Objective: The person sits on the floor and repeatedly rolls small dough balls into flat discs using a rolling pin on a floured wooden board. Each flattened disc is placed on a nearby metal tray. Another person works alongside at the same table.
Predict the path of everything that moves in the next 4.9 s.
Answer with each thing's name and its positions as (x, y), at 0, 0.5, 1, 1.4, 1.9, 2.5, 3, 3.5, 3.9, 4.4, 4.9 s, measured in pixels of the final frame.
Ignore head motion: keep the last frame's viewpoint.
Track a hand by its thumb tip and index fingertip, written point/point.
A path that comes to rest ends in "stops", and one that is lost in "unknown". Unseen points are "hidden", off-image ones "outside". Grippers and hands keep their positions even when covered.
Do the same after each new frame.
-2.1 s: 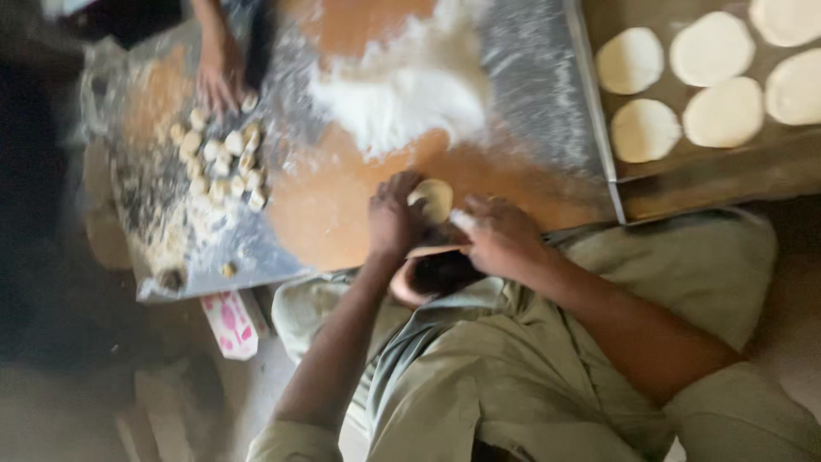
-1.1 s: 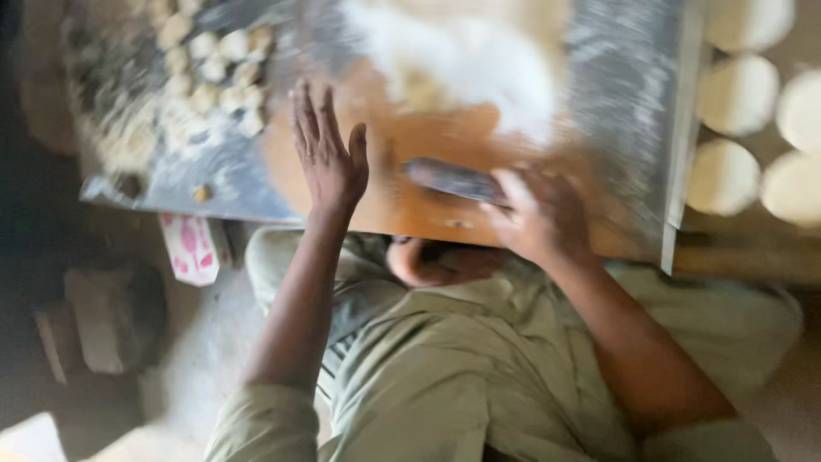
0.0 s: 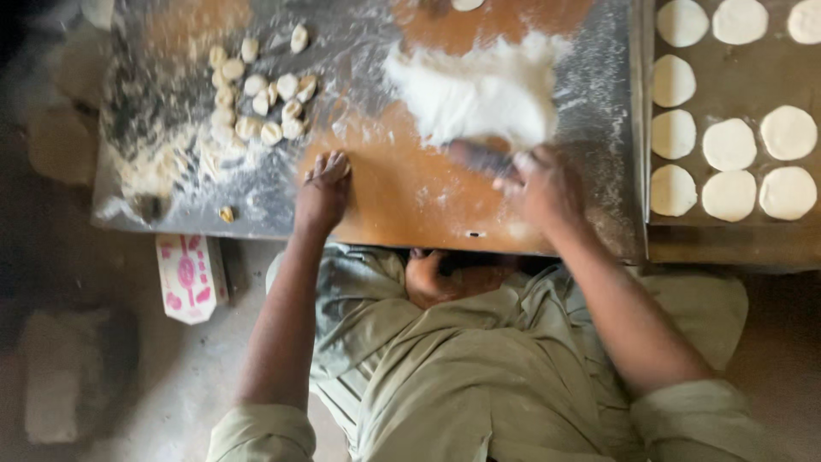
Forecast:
dark wooden rolling pin: (500, 166) (488, 246) (489, 241) (489, 195) (492, 247) (484, 200) (475, 238) (491, 229) (505, 222) (480, 218) (480, 222)
dough piece: (330, 160) (450, 163) (460, 167) (478, 207) (485, 209) (466, 210) (483, 184) (672, 178) hidden hidden hidden
left hand: (347, 174)/(342, 160) (448, 169)/(447, 145) (474, 211)/(467, 176) (472, 142)/(449, 106) (480, 195)/(483, 189) (465, 128)/(462, 129) (478, 172)/(478, 168) (687, 167)/(677, 147) (514, 228)/(504, 197) (492, 229)/(483, 198) (499, 232)/(488, 201)
right hand: (500, 190)/(519, 164) (498, 262)/(502, 230) (499, 262)/(495, 226) (502, 200)/(521, 184) (502, 256)/(507, 228) (489, 212)/(505, 199) (495, 242)/(491, 223) (482, 238)/(476, 233) (512, 213)/(524, 224) (658, 183)/(727, 160) outside

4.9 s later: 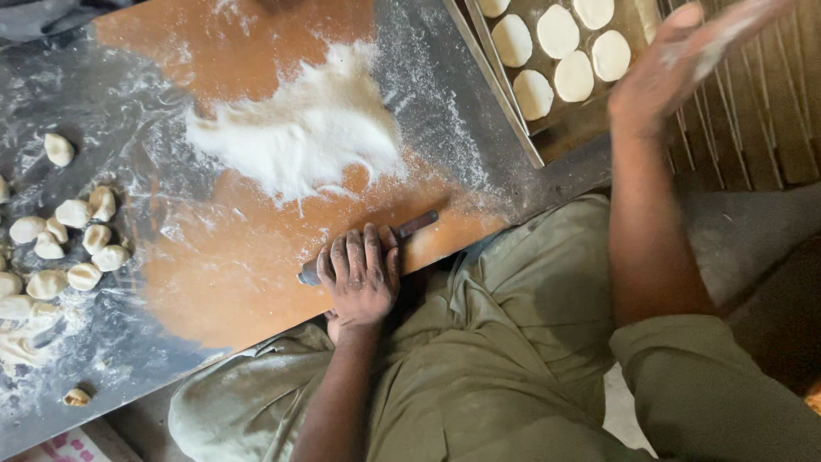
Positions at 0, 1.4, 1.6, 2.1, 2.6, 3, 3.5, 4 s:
dark wooden rolling pin: (369, 249) (372, 225) (360, 208) (362, 178) (386, 268) (392, 269) (371, 246) (377, 254)
metal baking tray: hidden (551, 65) (524, 49) (553, 92) stops
dough piece: hidden hidden hidden (227, 248) (285, 218) (321, 198) (351, 233) (345, 235)
left hand: (393, 249)/(367, 224) (397, 228)/(368, 198) (236, 170)/(184, 150) (256, 261)/(212, 247) (293, 225)/(293, 212) (350, 226)/(330, 193) (342, 226)/(303, 191) (337, 235)/(326, 207)
right hand: (655, 47)/(730, 8) (560, 157)/(567, 120) (544, 156)/(561, 123) (372, 193)/(362, 157) (393, 280)/(381, 257) (393, 289)/(376, 260) (389, 255)/(385, 227) (396, 264)/(385, 233)

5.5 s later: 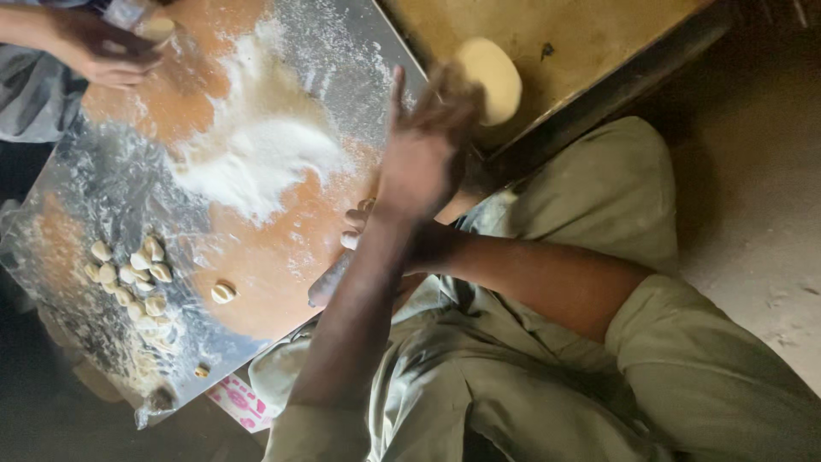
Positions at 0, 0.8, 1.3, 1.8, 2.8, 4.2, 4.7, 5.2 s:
dark wooden rolling pin: (344, 269) (343, 158) (365, 259) (367, 262) (365, 265) hidden (338, 221) (346, 204)
dough piece: (223, 293) (229, 285) (304, 171) (310, 180) (337, 228) (578, 34) (574, 24) (574, 24)
left hand: (464, 124)/(491, 87) (250, 290)/(237, 276) (314, 177)/(301, 157) (345, 211)/(321, 176) (319, 223)/(313, 220) (567, 94)/(576, 64) unknown
right hand: (366, 259)/(352, 250) (367, 170)/(358, 134) (387, 254)/(367, 238) (391, 257)/(380, 242) (396, 256)/(376, 243) (366, 277)/(354, 265) (362, 228)/(360, 200) (369, 207)/(366, 173)

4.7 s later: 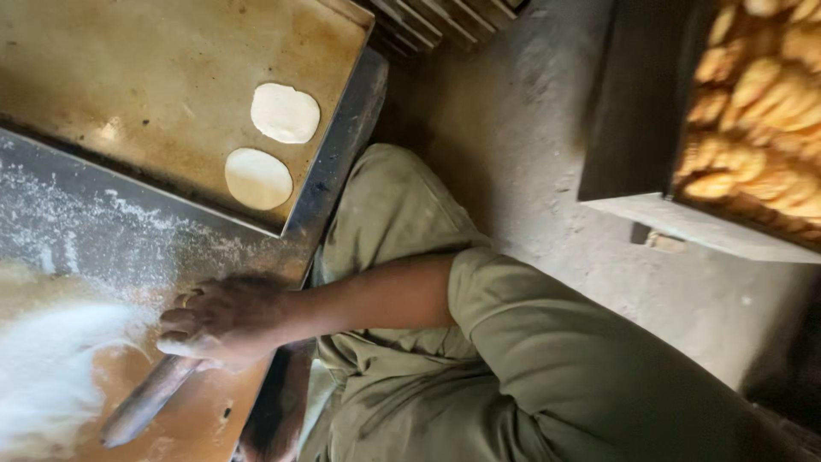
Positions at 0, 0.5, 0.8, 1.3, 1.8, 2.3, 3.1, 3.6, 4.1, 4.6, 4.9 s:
dark wooden rolling pin: (160, 382) (170, 352) (148, 333) (159, 358) (221, 385) (230, 383) (226, 402) (169, 358) (210, 402) (211, 413) (188, 362)
dough piece: hidden hidden outside outside (125, 341) (181, 364) (189, 375) (195, 358) (182, 370) (306, 73) (306, 73)
right hand: (196, 371)/(176, 345) (196, 345)/(171, 315) (178, 334)/(146, 310) (190, 348)/(172, 328) (234, 359)/(210, 366) (248, 369)/(216, 365) (253, 383)/(219, 379) (181, 371)/(178, 337) (225, 369)/(193, 372) (226, 377)/(200, 375) (210, 355)/(189, 348)

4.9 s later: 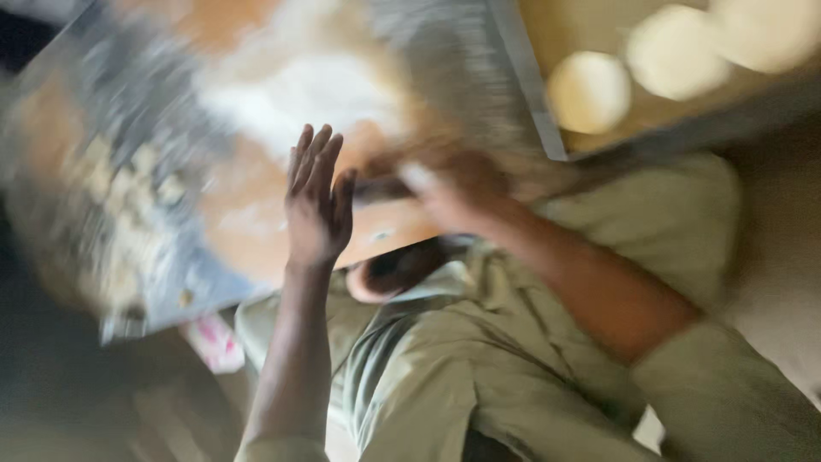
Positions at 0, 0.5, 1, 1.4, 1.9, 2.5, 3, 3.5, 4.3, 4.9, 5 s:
dark wooden rolling pin: (400, 186) (443, 145) (425, 144) (402, 121) (395, 234) (422, 213) (417, 215) (380, 164) (369, 192) (379, 218) (377, 224)
dough piece: hidden hidden hidden (286, 207) (323, 124) (359, 129) (364, 165) (376, 184) (358, 184) (363, 191) (365, 173)
dough piece: hidden hidden (257, 150) (259, 172) stops
dough piece: hidden hidden (231, 157) (225, 180) stops
left hand: (352, 170)/(337, 137) (167, 204)/(129, 216) (220, 167)/(189, 151) (324, 227)/(292, 204) (330, 130)/(326, 111) (394, 154)/(371, 110) (417, 205)/(385, 160) (324, 109)/(285, 77) (311, 144)/(307, 142) (349, 186)/(345, 176) (351, 161)/(351, 156)
right hand: (415, 196)/(408, 177) (432, 173)/(456, 115) (421, 165)/(441, 110) (418, 145)/(418, 106) (426, 220)/(400, 206) (446, 222)/(426, 177) (425, 212)/(417, 192) (389, 168)/(399, 140) (384, 209)/(389, 182) (411, 215)/(389, 200) (408, 212)/(386, 199)

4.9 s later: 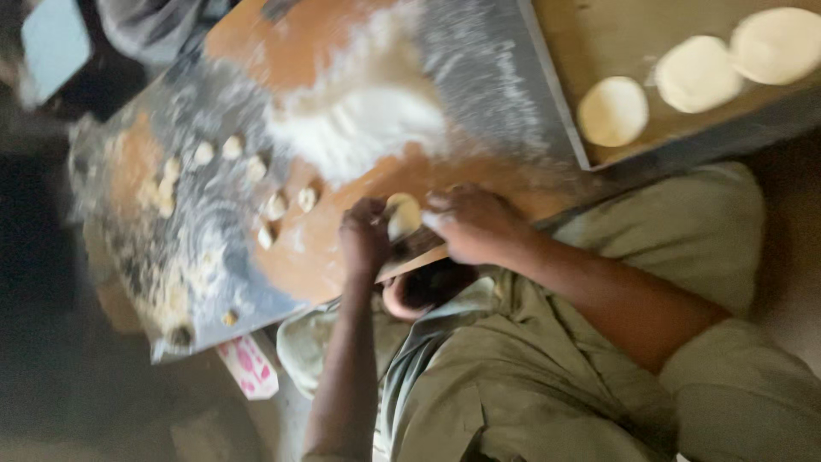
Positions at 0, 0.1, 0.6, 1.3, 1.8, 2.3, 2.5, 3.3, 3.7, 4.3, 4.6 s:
dark wooden rolling pin: (421, 239) (419, 244) (418, 212) (417, 169) (429, 242) (442, 253) (425, 218) (424, 247) (407, 205) (422, 255) (425, 229)
dough piece: (403, 214) (408, 196) (589, 42) stops
dough piece: (308, 198) (308, 198) (308, 198) (318, 204) (377, 163) (411, 208) (412, 203) (400, 220) (400, 225) (397, 171) (662, 14)
left hand: (391, 208)/(387, 199) (396, 182)/(395, 178) (505, 143)/(507, 111) (332, 210)/(325, 197) (403, 192)/(373, 157) (431, 243)/(412, 197) (397, 190)/(362, 155) (384, 210)/(377, 208) (361, 150)/(362, 152) (406, 166)/(401, 168) (646, 73)/(668, 42)
right hand: (452, 235)/(431, 221) (450, 233)/(429, 219) (447, 244)/(424, 226) (436, 189)/(436, 154) (455, 239)/(437, 225) (454, 255)/(448, 234) (435, 228)/(432, 202) (445, 260)/(448, 237) (418, 225)/(433, 199) (444, 248)/(426, 230) (436, 259)/(415, 238)

